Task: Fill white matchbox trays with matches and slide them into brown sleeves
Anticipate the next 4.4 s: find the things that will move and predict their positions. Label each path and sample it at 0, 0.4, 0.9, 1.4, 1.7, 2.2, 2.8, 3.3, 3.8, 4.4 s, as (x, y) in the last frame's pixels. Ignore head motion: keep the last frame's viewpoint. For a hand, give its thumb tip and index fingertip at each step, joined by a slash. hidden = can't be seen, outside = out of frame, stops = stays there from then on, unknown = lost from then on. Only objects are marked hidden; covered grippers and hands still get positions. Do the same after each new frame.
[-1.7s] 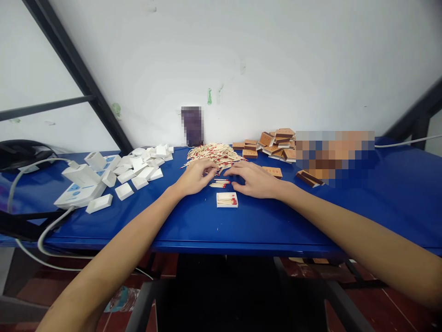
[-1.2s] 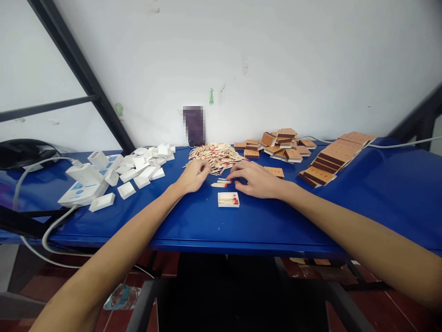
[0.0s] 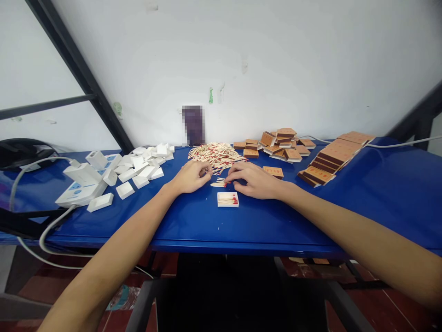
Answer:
left hand: (209, 175)/(208, 179) (210, 176)/(211, 179) (217, 180)/(211, 181) (218, 181)/(212, 181) (218, 179)/(212, 181) (221, 185)/(212, 181) (220, 183)/(215, 178) (215, 189)/(218, 179) (219, 186)/(216, 185) (223, 183)/(220, 182)
right hand: (235, 183)/(224, 185) (235, 183)/(225, 185) (234, 183)/(224, 184) (234, 184)/(222, 186) (234, 183)/(223, 186) (234, 182)/(222, 184) (228, 183)/(222, 184) (226, 180)/(220, 182) (224, 183)/(217, 184) (228, 183)/(221, 184)

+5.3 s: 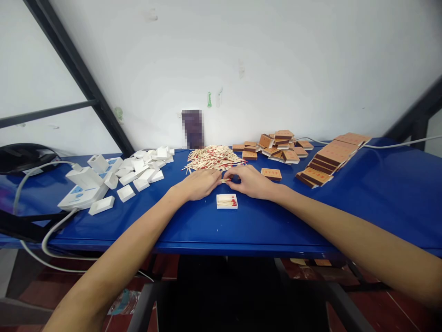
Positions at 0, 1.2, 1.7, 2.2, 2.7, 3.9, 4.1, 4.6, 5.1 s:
small bunch of red-tipped matches: (224, 182) (225, 181) (224, 196) (225, 199) (225, 199) hidden hidden hidden hidden
left hand: (222, 182)/(217, 184) (223, 183)/(218, 186) (217, 190)/(220, 191) (219, 191)/(219, 192) (227, 206)/(220, 195) (207, 177)/(211, 175) (209, 177)/(213, 176) stops
right hand: (228, 182)/(224, 184) (233, 184)/(231, 183) (233, 201)/(231, 200) (232, 193)/(229, 193) (234, 199)/(226, 193) (229, 188)/(228, 183) (235, 176)/(228, 169) (233, 174)/(224, 169) (233, 177)/(228, 177)

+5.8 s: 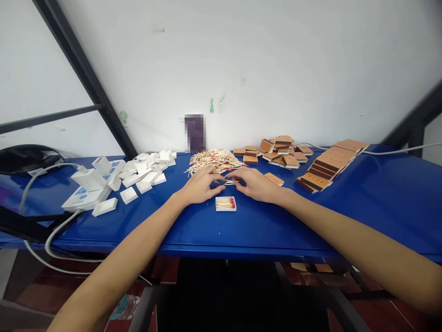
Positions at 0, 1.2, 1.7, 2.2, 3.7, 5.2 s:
left hand: (225, 187)/(226, 181) (221, 183)/(227, 183) (219, 184)/(219, 184) (220, 184)/(217, 185) (221, 186)/(225, 188) (226, 188)/(222, 189)
right hand: (237, 183)/(226, 178) (242, 181)/(231, 179) (242, 182)/(232, 180) (238, 185)/(228, 185) (232, 185)/(226, 188) (229, 188)/(229, 189)

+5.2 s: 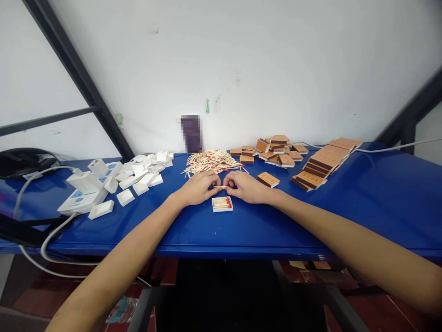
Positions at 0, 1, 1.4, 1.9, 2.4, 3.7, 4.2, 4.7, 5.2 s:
white matchbox tray with matches: (222, 204) (222, 204) (222, 204) (222, 191) (222, 191) (224, 184) stops
brown matchbox sleeve: (268, 180) (268, 180) (268, 180) (241, 191) (238, 190) (237, 184) (236, 184) (235, 184) (236, 180)
small bunch of red-tipped matches: (222, 187) (223, 201) hidden hidden hidden hidden hidden hidden hidden
left hand: (223, 188)/(219, 189) (224, 202)/(217, 204) (222, 214)/(220, 197) (222, 199)/(222, 191) (222, 198)/(222, 190) (218, 184)/(229, 180) (218, 185)/(228, 180) (215, 185)/(228, 179) (218, 184)/(227, 176)
right hand: (226, 189)/(226, 189) (228, 205)/(231, 205) (255, 164)/(261, 161) (242, 199)/(243, 191) (238, 201)/(237, 189) (235, 195)/(236, 185) (234, 193)/(236, 185) (233, 192)/(236, 184) (232, 188)/(234, 181)

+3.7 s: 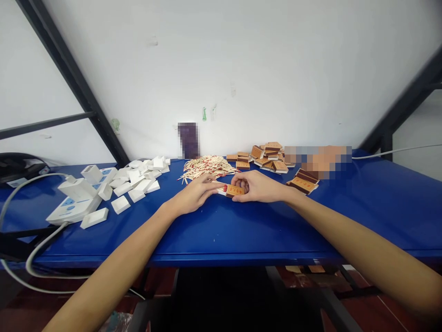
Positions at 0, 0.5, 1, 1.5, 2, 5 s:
brown matchbox sleeve: (235, 191) (234, 190) (234, 191) (234, 187) (235, 187) (301, 186)
right hand: (233, 201)/(233, 191) (232, 199)/(233, 191) (231, 198)/(233, 190) (230, 194)/(232, 187) (229, 195)/(233, 188) (308, 194)/(297, 185)

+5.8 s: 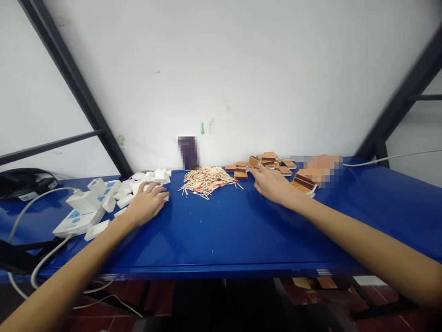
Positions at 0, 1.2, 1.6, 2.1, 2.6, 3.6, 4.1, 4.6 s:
empty white matchbox tray: (163, 196) (222, 235) stops
left hand: (165, 199)/(169, 197) (201, 183)/(203, 184) (204, 182)/(208, 183) (199, 190)/(205, 189) (182, 169)/(190, 168) (190, 169)/(198, 172) (191, 171)/(200, 174) (205, 192)/(209, 193)
right hand: (258, 180)/(250, 172) (239, 200)/(239, 197) (220, 189)/(214, 185) (222, 190)/(219, 190) (220, 154)/(216, 158) (204, 166)/(198, 173) (203, 168)/(199, 175) (219, 171)/(216, 174)

